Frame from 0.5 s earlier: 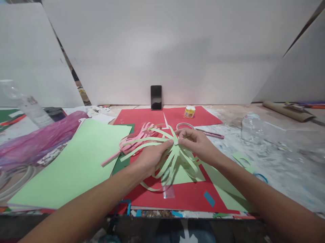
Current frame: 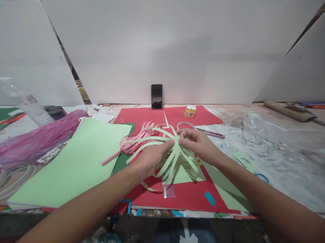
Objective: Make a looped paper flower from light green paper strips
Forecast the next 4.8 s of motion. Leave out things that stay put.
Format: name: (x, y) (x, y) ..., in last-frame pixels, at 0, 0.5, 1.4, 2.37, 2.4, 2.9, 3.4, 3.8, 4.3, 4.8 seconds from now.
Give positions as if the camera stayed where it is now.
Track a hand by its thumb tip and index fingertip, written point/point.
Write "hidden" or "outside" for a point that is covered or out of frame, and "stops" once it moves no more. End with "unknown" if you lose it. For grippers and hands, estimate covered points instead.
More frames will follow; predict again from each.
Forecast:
small white tape piece: (177, 139) (178, 139) (178, 145) (180, 146) stops
left hand: (175, 140)/(177, 145) (177, 141)/(177, 150) (177, 145)/(181, 147) (180, 147)/(184, 143) (180, 148)/(185, 143) (178, 149)/(184, 143) (179, 147)/(181, 145) (178, 148)/(182, 149) stops
right hand: (179, 140)/(182, 144) (179, 141)/(183, 144) (180, 143)/(180, 142) (185, 147)/(182, 145) (184, 148)/(182, 146) (186, 149)/(184, 150) (186, 148)/(184, 151) (184, 149)/(185, 151) (184, 149)/(187, 149) (184, 149)/(189, 150)

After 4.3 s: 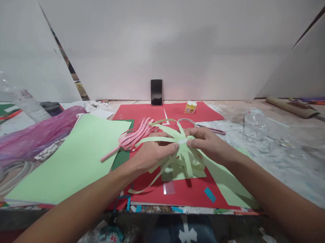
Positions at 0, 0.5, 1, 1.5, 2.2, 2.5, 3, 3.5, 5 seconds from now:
light green paper strip flower: (182, 143) (182, 143) (182, 143) (181, 142) (173, 135) (173, 134) (172, 136) (173, 137) (174, 139)
left hand: (180, 145)/(179, 147) (179, 144)/(180, 146) (180, 145)/(180, 146) (181, 147)/(182, 147) (176, 136)/(175, 141) (177, 137)/(177, 140) unknown
right hand: (184, 145)/(188, 146) (184, 146)/(189, 146) (184, 146)/(188, 146) (182, 142)/(186, 144) (179, 140)/(172, 140) (181, 138)/(175, 138) (181, 140)/(175, 142) (182, 139)/(178, 144) (184, 140)/(178, 144)

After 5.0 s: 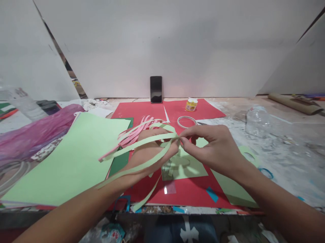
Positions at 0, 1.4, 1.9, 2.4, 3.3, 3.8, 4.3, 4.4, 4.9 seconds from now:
light green paper strip flower: (175, 137) (165, 135) (161, 132) (140, 136) (148, 140) stops
thin white tape roll: (187, 122) (187, 122) (191, 123) (194, 123) (197, 99) (176, 104) (186, 104) (185, 105) hidden
left hand: (182, 138)/(174, 150) (164, 137)/(161, 144) (154, 131)/(142, 139) (130, 141)/(130, 148) (178, 109)/(177, 112) (157, 111)/(161, 114) (163, 111)/(165, 117) (163, 111)/(165, 116) (175, 127)/(180, 125)
right hand: (185, 139)/(179, 142) (209, 122)/(208, 124) (193, 128)/(193, 129) (193, 127)/(192, 129) (198, 113)/(190, 116) (192, 124)/(182, 114) (194, 124)/(189, 105) (195, 120)/(190, 107) (186, 125)/(188, 122)

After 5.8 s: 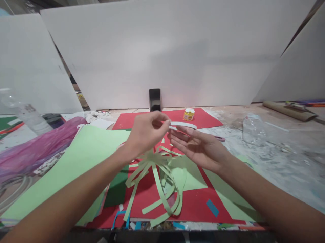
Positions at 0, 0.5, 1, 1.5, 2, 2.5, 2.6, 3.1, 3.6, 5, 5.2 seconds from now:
thin white tape roll: (182, 126) (171, 130) (174, 134) (179, 136) (180, 138) (180, 139) (180, 139) (179, 137) (180, 135) hidden hidden
pink-handled scissors: (219, 138) (205, 133) (201, 123) (193, 128) (195, 130) (196, 131) (196, 130) (208, 129) (225, 135) stops
left hand: (170, 122)/(170, 124) (173, 119)/(172, 122) (173, 121)/(174, 123) (177, 122)/(177, 125) (179, 124)/(180, 126) (181, 125)/(181, 127) (182, 125)/(182, 127) (181, 123)/(179, 125) (183, 125)/(177, 129) (158, 150)/(155, 154) (151, 184)/(156, 178)
right hand: (186, 132)/(181, 131) (202, 137)/(203, 134) (199, 125)/(198, 126) (191, 131)/(191, 131) (192, 133)/(194, 133) (192, 132)/(192, 133) (191, 132)/(192, 133) (200, 131)/(203, 133) (185, 136)/(179, 124) (183, 134)/(184, 141) (182, 145)/(181, 144)

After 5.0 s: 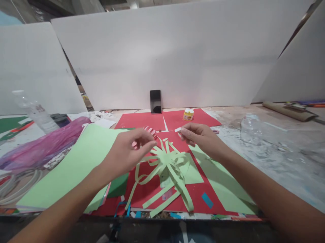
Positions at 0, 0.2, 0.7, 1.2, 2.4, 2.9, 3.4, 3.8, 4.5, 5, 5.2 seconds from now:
light green paper strip flower: (167, 158) (167, 158) (170, 141) (168, 134) (168, 138) (167, 138) (165, 134) (167, 136) (168, 141) stops
small white tape piece: (178, 130) (176, 134) (179, 128) (182, 128) (171, 140) (168, 141) (164, 137) (164, 139) (170, 144) (171, 143) hidden
left hand: (156, 145)/(154, 148) (149, 175)/(154, 170) (168, 144)/(173, 144) (170, 140)/(169, 145) (171, 143)/(173, 141) (170, 141)/(172, 141) (166, 138)/(168, 140) (168, 139)/(170, 141) (172, 145)/(172, 150) (172, 144)/(173, 145) (171, 145)/(173, 148)
right hand: (180, 131)/(181, 138) (178, 141)/(178, 141) (178, 143)/(181, 134) (183, 131)/(184, 133) (172, 140)/(174, 145) (170, 142)/(171, 148) (177, 137)/(183, 145) (174, 152)/(176, 147) (170, 145)/(166, 141) stops

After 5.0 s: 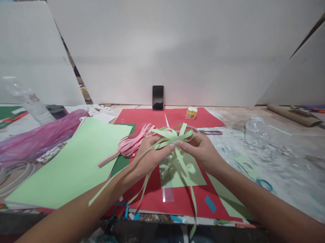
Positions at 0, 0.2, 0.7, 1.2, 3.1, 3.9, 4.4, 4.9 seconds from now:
light green paper strip flower: (174, 140) (174, 140) (174, 141) (175, 142) (182, 130) (172, 136) (171, 138) (172, 140)
left hand: (177, 144)/(177, 145) (176, 145)/(177, 147) (177, 146)/(179, 142) (177, 147)/(177, 151) (155, 127)/(156, 129) (169, 143)/(173, 141) (170, 145)/(173, 144) (170, 147)/(173, 146)
right hand: (175, 145)/(170, 138) (175, 145)/(170, 138) (175, 147)/(168, 139) (175, 148)/(171, 143) (185, 134)/(186, 137) (174, 144)/(171, 146) (174, 146)/(172, 147) (176, 147)/(173, 149)

